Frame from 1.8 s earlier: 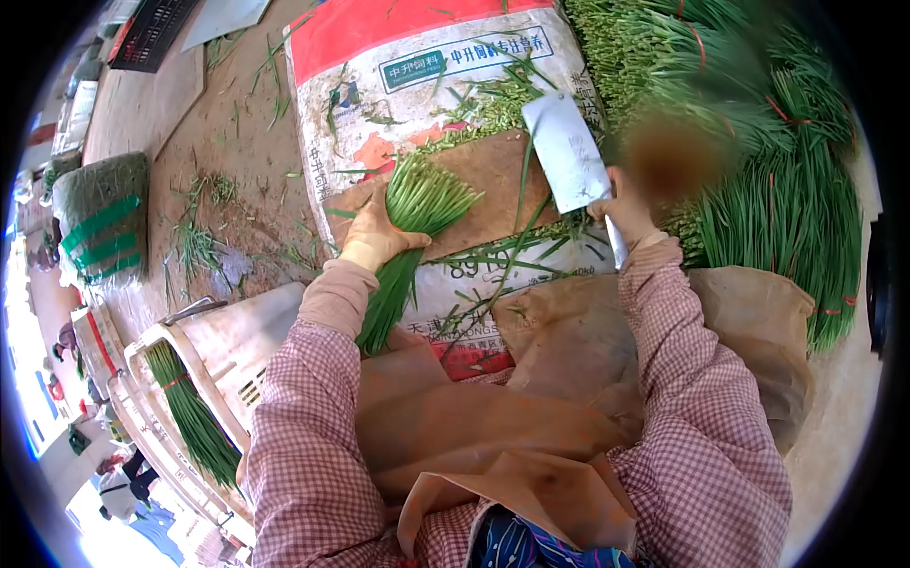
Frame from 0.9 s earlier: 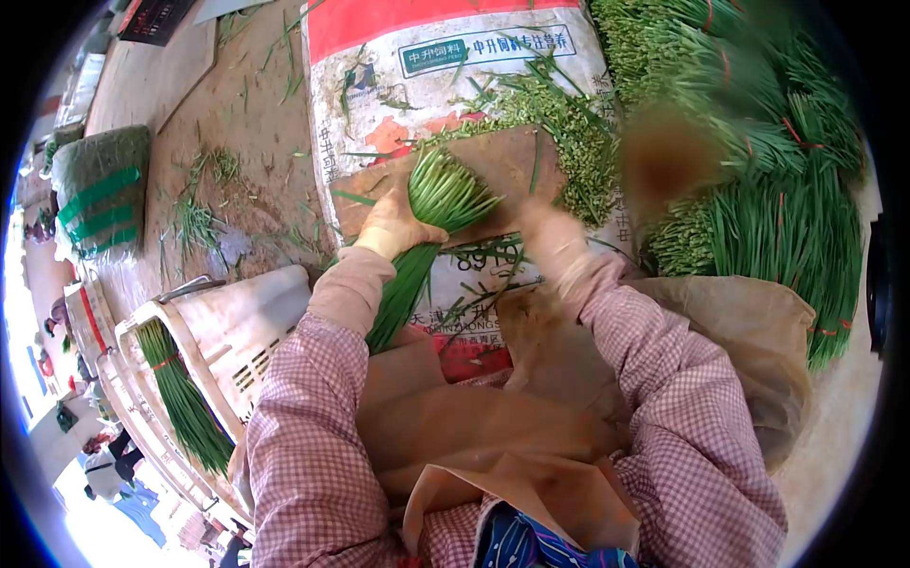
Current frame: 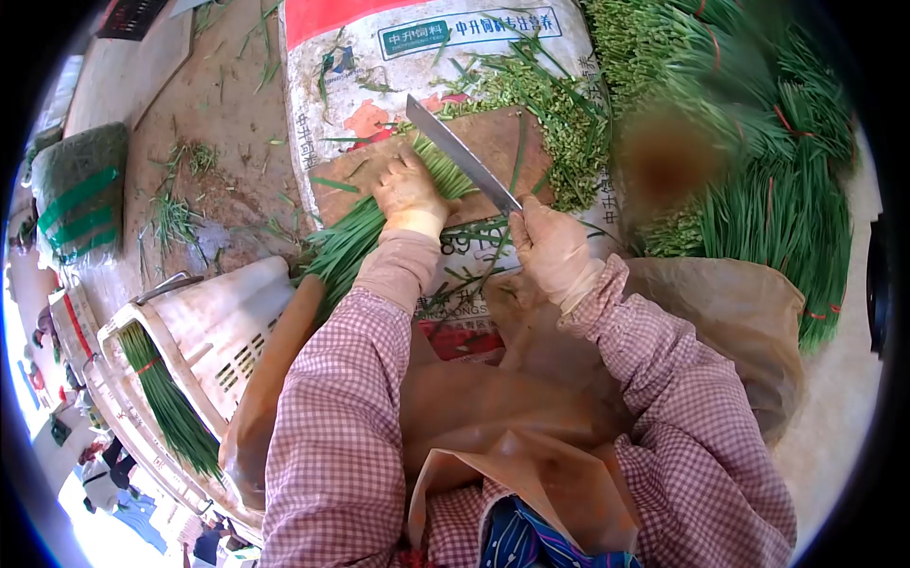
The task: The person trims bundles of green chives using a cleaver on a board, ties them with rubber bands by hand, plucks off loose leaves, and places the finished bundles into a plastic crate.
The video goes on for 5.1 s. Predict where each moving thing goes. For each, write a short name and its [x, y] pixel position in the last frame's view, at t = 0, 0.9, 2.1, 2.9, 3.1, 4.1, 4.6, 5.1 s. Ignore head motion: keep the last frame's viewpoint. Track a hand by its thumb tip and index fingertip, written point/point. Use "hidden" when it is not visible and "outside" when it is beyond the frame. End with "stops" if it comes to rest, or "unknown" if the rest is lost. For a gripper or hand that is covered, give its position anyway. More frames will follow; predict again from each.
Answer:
steel cleaver: [464, 156] [464, 158] [541, 141] [581, 140] [587, 147] stops
chive bundle with red band: [381, 213] [379, 212] [399, 208] [408, 212] [445, 177] outside [393, 556] [430, 548]
left hand: [457, 206]/[398, 148] [439, 194]/[415, 164] [443, 222]/[389, 148] [438, 204]/[370, 151] [513, 193]/[390, 87] outside outside/[374, 516] outside/[408, 486]
right hand: [513, 218]/[525, 219] [497, 195]/[512, 202] [550, 189]/[556, 198] [575, 188]/[604, 162] [473, 241]/[524, 109] outside outside outside

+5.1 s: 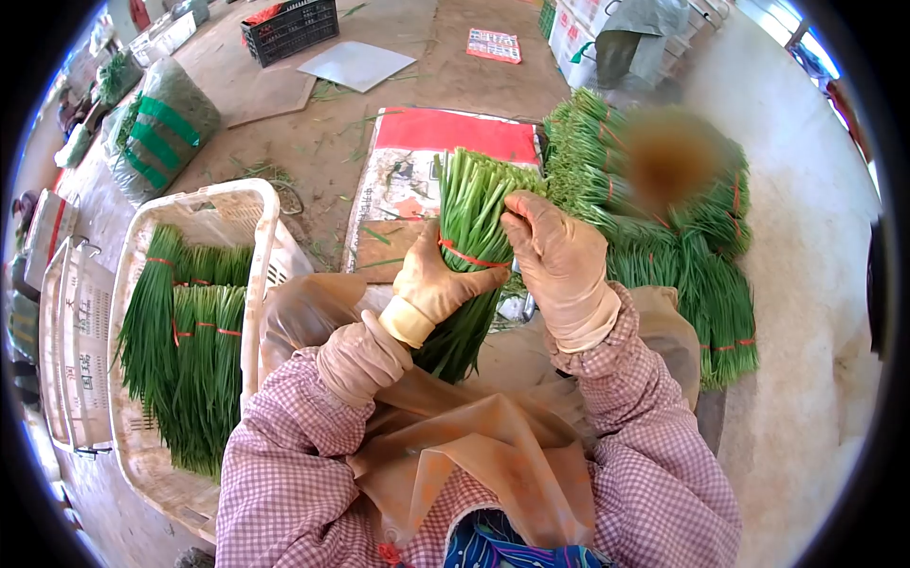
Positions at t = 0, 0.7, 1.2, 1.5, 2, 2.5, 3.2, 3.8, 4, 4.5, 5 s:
chive bundle with red band: [469, 258] [466, 266] [438, 229] [112, 290] [174, 293] [175, 302] [178, 313] [178, 305] stops
left hand: [510, 274]/[466, 226] [499, 280]/[454, 232] [492, 252]/[433, 191] [75, 227]/[107, 180] [195, 271]/[171, 259] [196, 272]/[169, 255] [204, 274]/[172, 248] [101, 355]/[111, 352] [102, 367]/[112, 367] [179, 355]/[165, 343] [201, 313]/[196, 282]
right hand: [505, 221]/[515, 202] [574, 207]/[574, 203] [659, 157]/[646, 149] [496, 285]/[491, 272] [485, 347]/[486, 336] [480, 354]/[480, 346] [467, 350]/[469, 343] [441, 343]/[444, 336] [442, 346]/[446, 339] [469, 348]/[474, 340] [708, 278]/[705, 278]

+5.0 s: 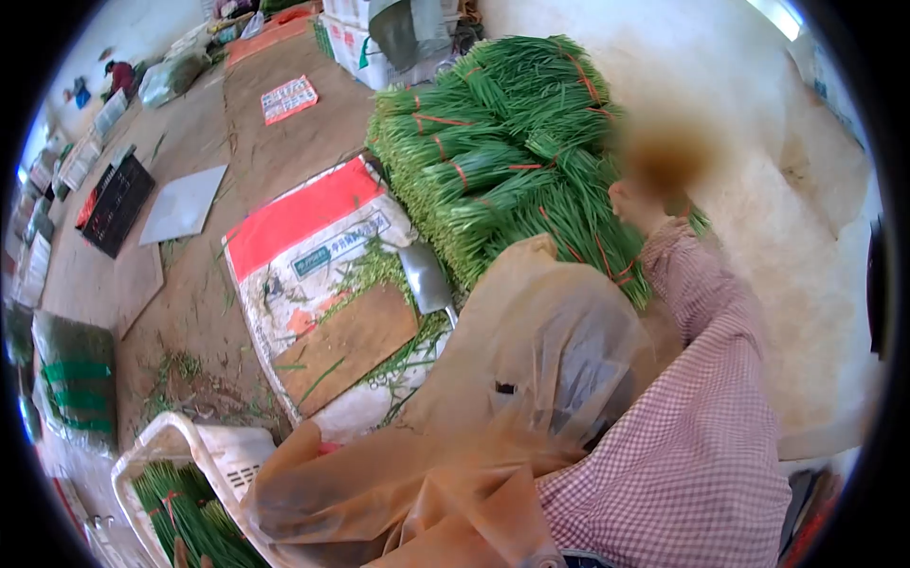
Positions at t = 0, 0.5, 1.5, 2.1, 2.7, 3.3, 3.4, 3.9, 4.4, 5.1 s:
chive bundle with red band: [572, 139] [574, 130] [563, 114] [267, 542] [284, 530] [292, 556] [290, 556] [292, 541] [290, 548] [295, 551]
left hand: [214, 559]/[192, 537] [333, 362]/[314, 337] [480, 167]/[438, 127] outside [267, 548]/[250, 528] [269, 560]/[250, 539] [274, 563]/[255, 541] [307, 549]/[238, 532] [282, 561]/[263, 535] [286, 566]/[262, 539]
right hand: [613, 197]/[608, 199] [595, 143]/[597, 147] [599, 137]/[597, 98] outside [400, 501]/[361, 501] [364, 560]/[335, 540] [371, 559]/[342, 540] outside/[309, 549] [357, 565]/[333, 540] [346, 542]/[314, 535]

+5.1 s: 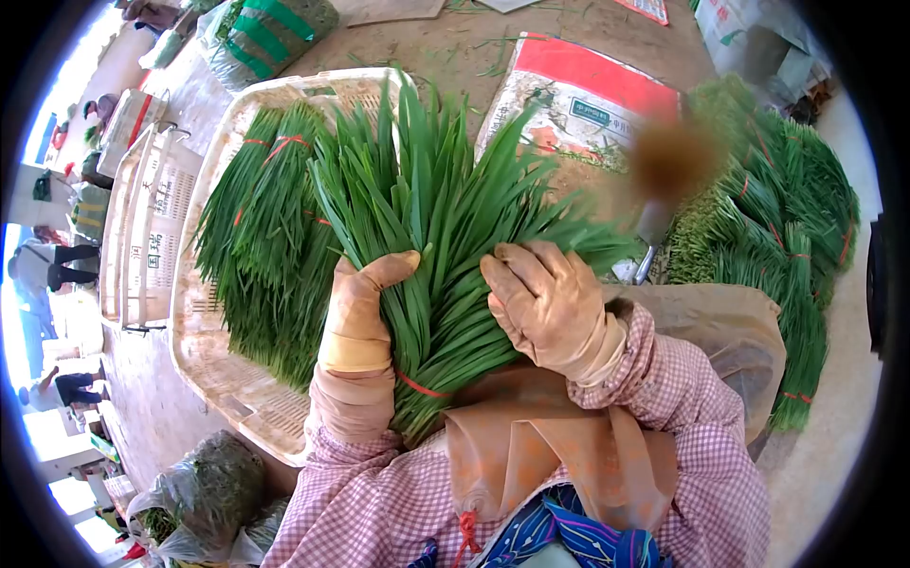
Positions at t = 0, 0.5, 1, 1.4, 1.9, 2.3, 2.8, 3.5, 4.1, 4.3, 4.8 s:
chive bundle with red band: [438, 258] [457, 259] [458, 255] [494, 178] [515, 193] [493, 201] [515, 188] [482, 185] [497, 184] [486, 184] [491, 188]
left hand: [412, 260]/[408, 220] [435, 261]/[424, 217] [443, 267]/[421, 218] [488, 210]/[478, 156] [479, 202]/[475, 145] [479, 208]/[481, 151] [506, 220]/[484, 121] [449, 181]/[436, 139] [460, 185]/[452, 141] stops
right hand: [496, 298]/[492, 261] [491, 271]/[487, 240] [525, 217]/[537, 197] [550, 247]/[544, 196] [769, 171]/[785, 139] [536, 108]/[552, 92] [742, 189]/[757, 176] [565, 275]/[564, 217] [584, 213]/[587, 188] [568, 218]/[577, 195] [594, 174]/[597, 178]

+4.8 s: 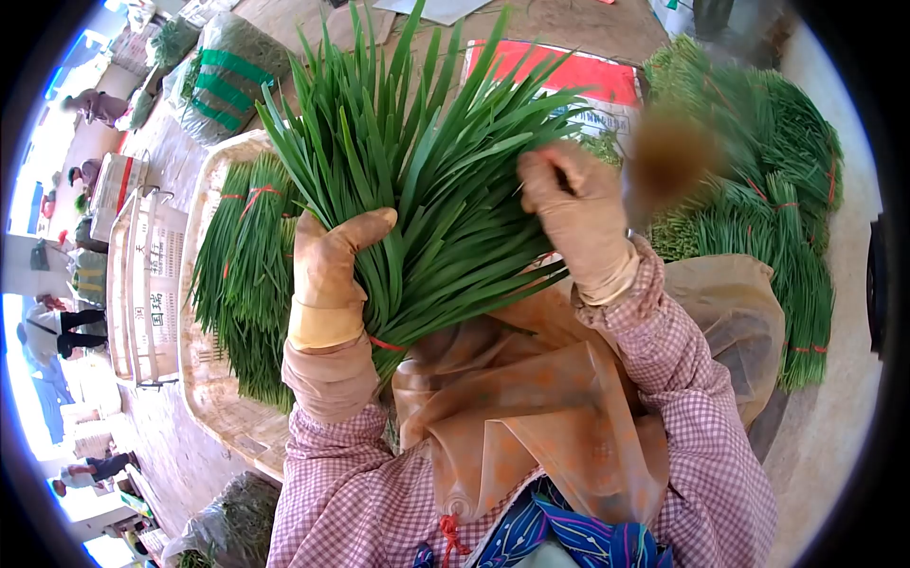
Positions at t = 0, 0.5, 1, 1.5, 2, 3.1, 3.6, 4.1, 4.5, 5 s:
chive bundle with red band: [419, 213] [457, 245] [465, 256] [456, 281] [444, 291] [448, 303] [432, 250] [518, 110] [518, 171] [505, 190]
left hand: [386, 218]/[374, 180] [400, 346]/[295, 200] [398, 303]/[398, 218] [421, 319]/[446, 278] [433, 349]/[430, 300] [445, 371]/[453, 352] [423, 343]/[396, 255] [547, 148]/[510, 66] [530, 184]/[521, 135] [527, 210]/[512, 165]
right hand: [515, 177]/[521, 180] [509, 270]/[493, 233] [543, 233]/[534, 210] [501, 325]/[472, 214] [523, 332]/[493, 220] [522, 311]/[515, 237] [488, 322]/[497, 202] [606, 127]/[577, 111] [598, 192]/[598, 189] [626, 240]/[634, 228]

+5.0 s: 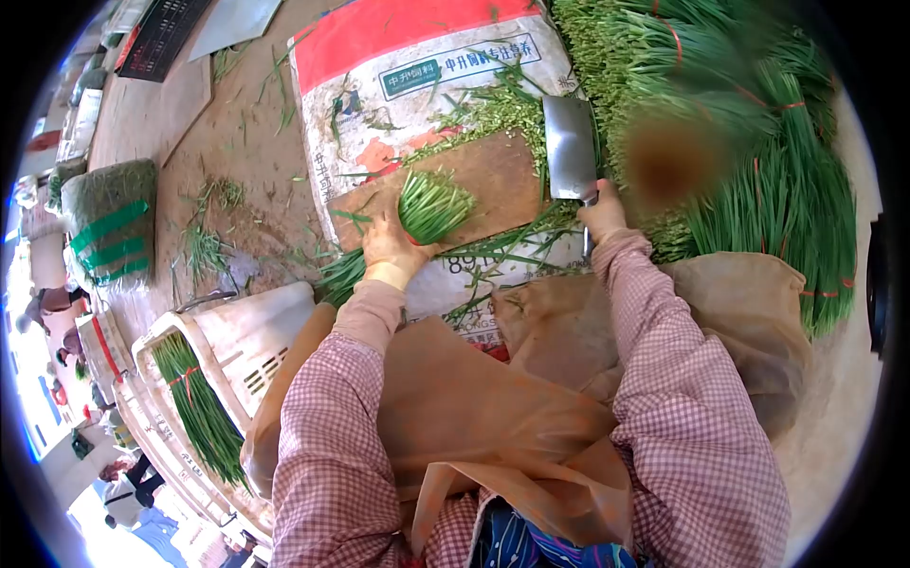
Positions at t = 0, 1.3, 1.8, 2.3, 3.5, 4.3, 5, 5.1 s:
steel cleaver: [572, 153] [462, 181] [454, 184] [455, 193] [574, 169] stops
chive bundle with red band: [398, 234] [391, 246] [388, 242] [385, 246] [424, 336] [351, 556] [344, 492] [332, 509]
left hand: [437, 245]/[392, 195] [453, 233]/[401, 184] [447, 227]/[412, 195] [446, 224]/[414, 197] [440, 441]/[331, 221] outside/[336, 479] [335, 566]/[308, 455] outside/[315, 465]
right hand: [585, 210]/[591, 189] [508, 231]/[519, 229] [499, 215]/[505, 217] [501, 230]/[503, 231] [444, 375]/[427, 257] outside/[415, 560] [421, 528]/[392, 413] [437, 543]/[381, 455]

